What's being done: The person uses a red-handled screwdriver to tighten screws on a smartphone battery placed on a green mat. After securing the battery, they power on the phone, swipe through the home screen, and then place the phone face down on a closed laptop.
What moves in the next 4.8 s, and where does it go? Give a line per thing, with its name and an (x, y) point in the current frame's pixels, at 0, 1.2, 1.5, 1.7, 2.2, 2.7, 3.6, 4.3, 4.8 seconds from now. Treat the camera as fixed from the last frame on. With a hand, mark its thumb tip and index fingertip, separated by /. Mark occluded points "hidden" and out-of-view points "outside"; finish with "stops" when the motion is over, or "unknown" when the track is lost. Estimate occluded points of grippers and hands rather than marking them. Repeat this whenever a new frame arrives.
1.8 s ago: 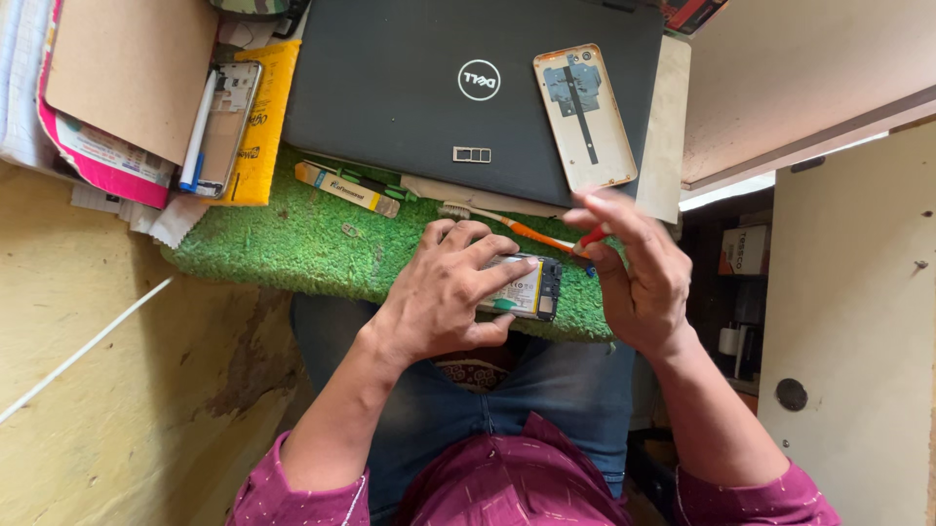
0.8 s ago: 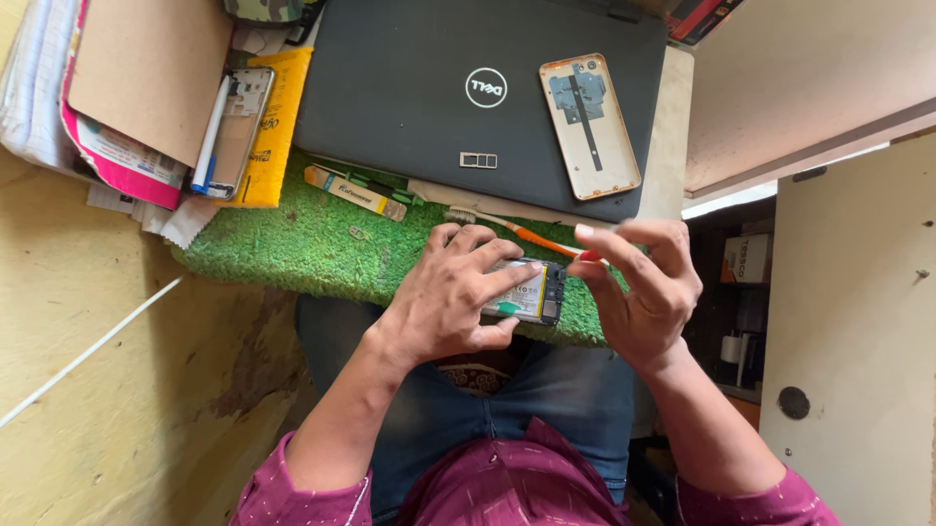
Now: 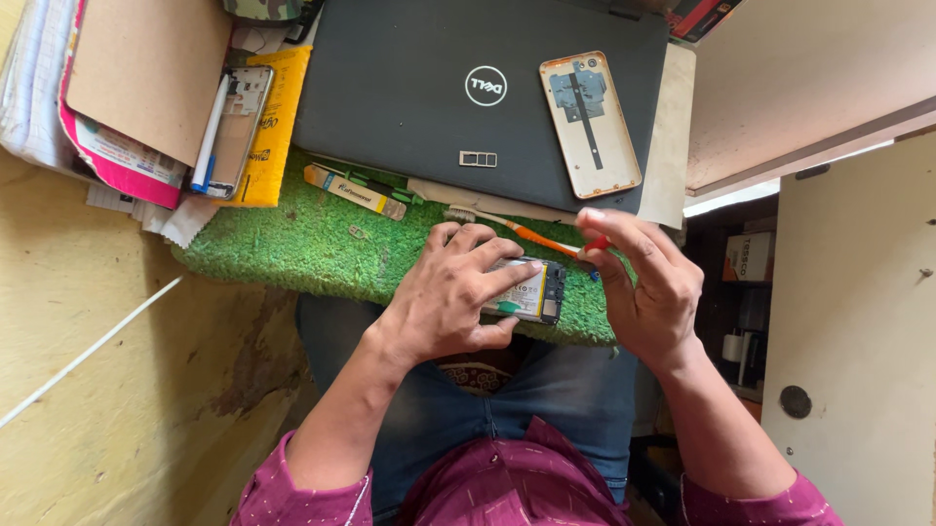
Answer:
red-handled screwdriver: (595, 245) (667, 155) (653, 141) (651, 140) (648, 138) (661, 151) (625, 261) (624, 261) (611, 274)
left hand: (510, 322)/(535, 267) (514, 326)/(554, 265) (514, 326)/(555, 268) (515, 324)/(554, 268) (515, 325)/(556, 269) (515, 326)/(559, 269) (516, 323)/(554, 265) stops
right hand: (584, 251)/(588, 226) (662, 153)/(706, 121) (644, 129)/(684, 92) (641, 127)/(678, 94) (641, 124)/(680, 90) (657, 148)/(695, 120) (630, 258)/(654, 218) (627, 259)/(648, 219) (595, 271)/(619, 241)

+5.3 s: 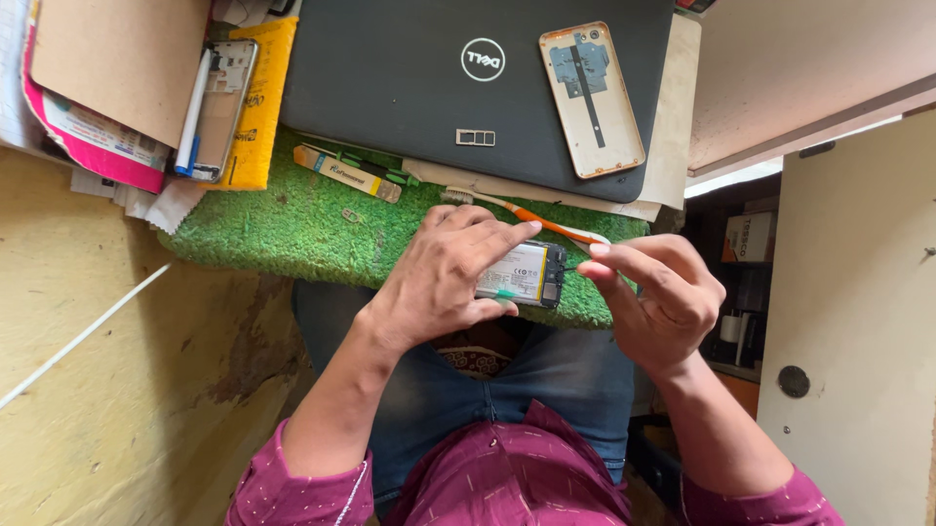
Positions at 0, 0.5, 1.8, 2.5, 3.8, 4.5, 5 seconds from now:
red-handled screwdriver: (597, 264) (597, 255) (599, 268) (589, 259) (646, 105) (637, 221) (623, 241)
right hand: (588, 262)/(597, 237) (593, 268)/(602, 233) (578, 268)/(597, 238) (578, 258)/(588, 241) (649, 85)/(690, 41) (647, 208)/(681, 164) (623, 243)/(652, 200)

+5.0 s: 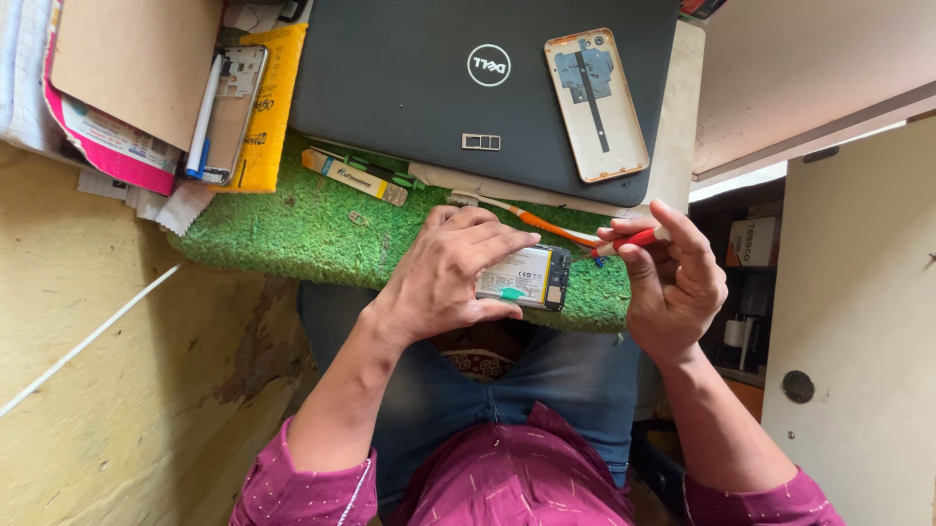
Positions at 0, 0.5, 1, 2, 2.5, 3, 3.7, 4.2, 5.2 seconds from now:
red-handled screwdriver: (626, 243) (622, 246) (593, 260) (600, 250) (587, 259) (589, 256) (595, 254) (569, 217) (538, 237)
smartphone with exposed battery: (503, 273) (504, 272) (504, 273) (502, 272) (501, 272) (503, 275) (501, 275) (501, 274) (502, 250)
left hand: (514, 319)/(533, 238) (516, 322)/(534, 238) (515, 321)/(534, 237) (515, 321)/(533, 237) (514, 322)/(532, 238) (513, 323)/(534, 239) (512, 324)/(530, 240) (486, 313)/(512, 238) (500, 295)/(474, 187)
right hand: (626, 245)/(654, 202) (622, 247)/(648, 204) (585, 262)/(604, 227) (577, 249)/(592, 219) (571, 261)/(588, 229) (588, 258)/(594, 236) (593, 256)/(611, 239) (575, 229)/(591, 220) (534, 289)/(534, 246)

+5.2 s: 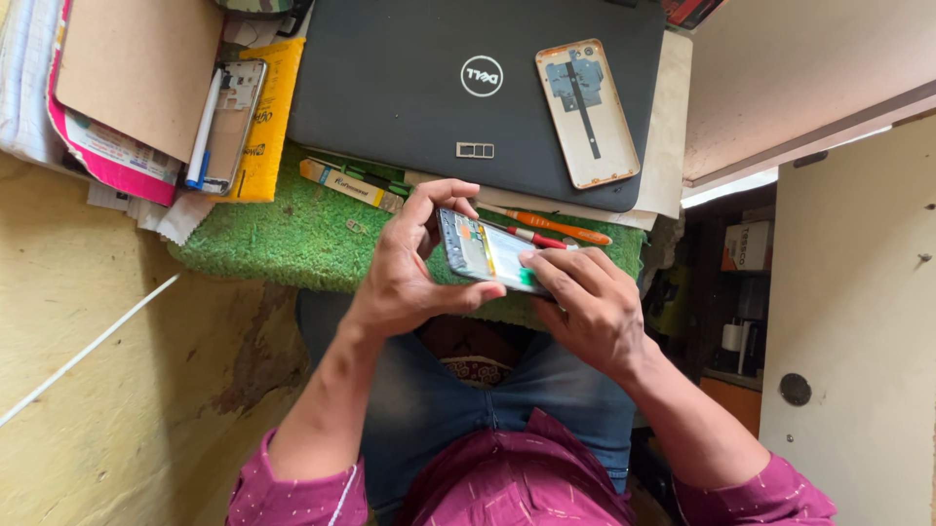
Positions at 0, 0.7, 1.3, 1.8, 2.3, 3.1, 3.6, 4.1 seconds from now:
smartphone with exposed battery: (500, 256) (470, 264) (485, 278) (488, 275) (491, 276) (517, 246) (523, 232) (514, 236)
left hand: (498, 299)/(472, 193) (430, 240)/(450, 246) (462, 254)/(468, 254) (467, 253)/(475, 251) (460, 228)/(476, 228) (464, 231)/(505, 238) (529, 305)/(523, 215) (457, 225)/(513, 224)
right hand: (532, 294)/(531, 252) (521, 304)/(534, 265) (525, 298)/(521, 298) (526, 299)/(524, 302) (527, 301)/(518, 282) (568, 260)/(552, 251) (570, 250)/(554, 235) (565, 255)/(549, 236)

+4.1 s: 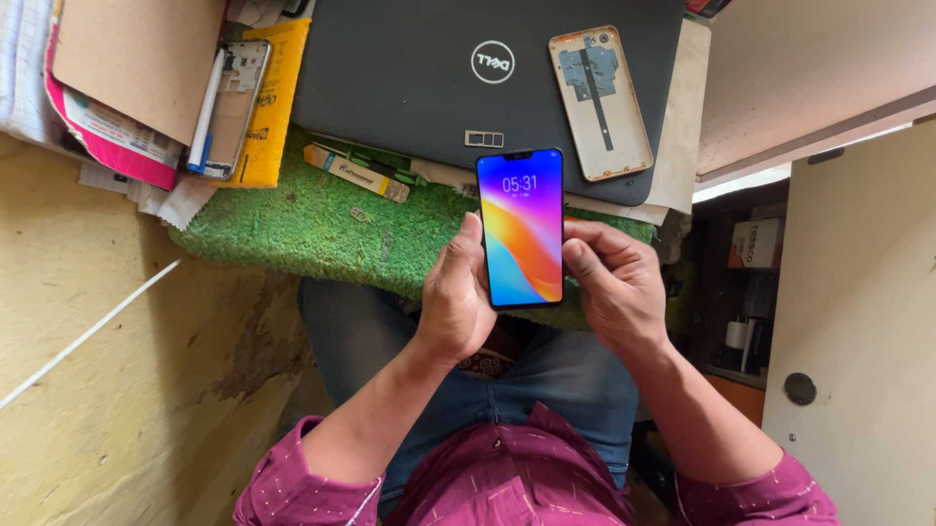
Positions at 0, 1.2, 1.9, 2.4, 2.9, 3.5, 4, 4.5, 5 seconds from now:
smartphone with exposed battery: (522, 228) (519, 230) (514, 225) (514, 223) (512, 223) (516, 226) (517, 227) (520, 247) (534, 243)
left hand: (465, 215)/(522, 216) (452, 217)/(530, 205) (453, 213)/(521, 199) (452, 217)/(519, 187) (453, 219)/(514, 190) (462, 219)/(522, 194) (463, 219)/(523, 194) (478, 208)/(540, 209) (495, 227)/(532, 207)
right hand: (573, 249)/(557, 229) (543, 346)/(541, 274) (558, 320)/(541, 306) (543, 329)/(525, 308) (546, 322)/(520, 302) (531, 329)/(504, 310) (541, 318)/(521, 300) (550, 362)/(528, 338) (581, 269)/(594, 197)

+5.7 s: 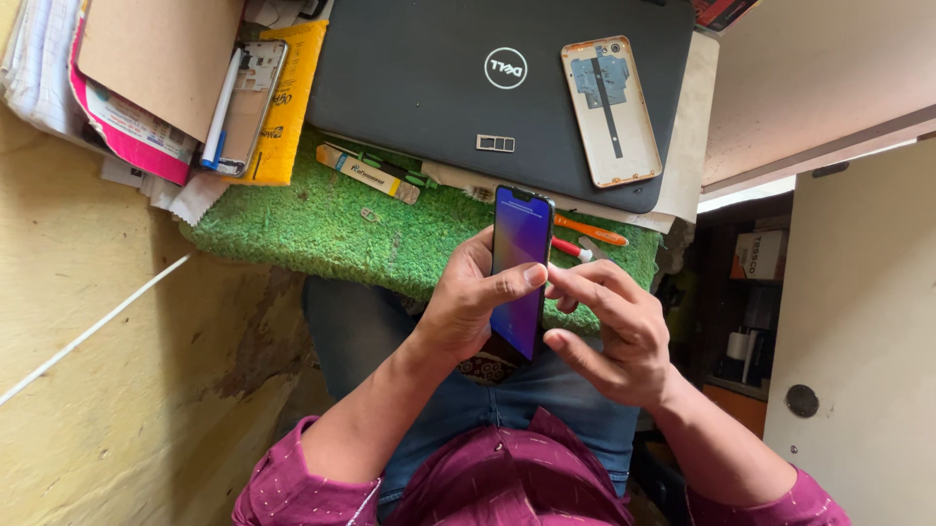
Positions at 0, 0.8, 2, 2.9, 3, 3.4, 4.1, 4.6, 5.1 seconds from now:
smartphone with exposed battery: (519, 269) (482, 239) (469, 253) (483, 247) (491, 237) (517, 235) (504, 250) (497, 254) (524, 225)
gold phone back cover: (611, 111) (611, 111) (522, 228) (515, 232) (520, 226) (508, 242) (485, 254) stops
left hand: (536, 272)/(544, 246) (507, 251)/(485, 186) (468, 265)/(471, 155) (466, 264)/(450, 167) (439, 252)/(467, 165) (397, 235)/(450, 157) (458, 260)/(438, 170) (446, 255)/(424, 180) (436, 241)/(425, 176)
right hand: (545, 335)/(548, 271) (579, 186)/(672, 110) (550, 299)/(565, 219) (527, 312)/(531, 276) (542, 288)/(548, 260) (596, 252)/(570, 222) (578, 265)/(544, 248) (531, 323)/(525, 253) (570, 275)/(554, 242)

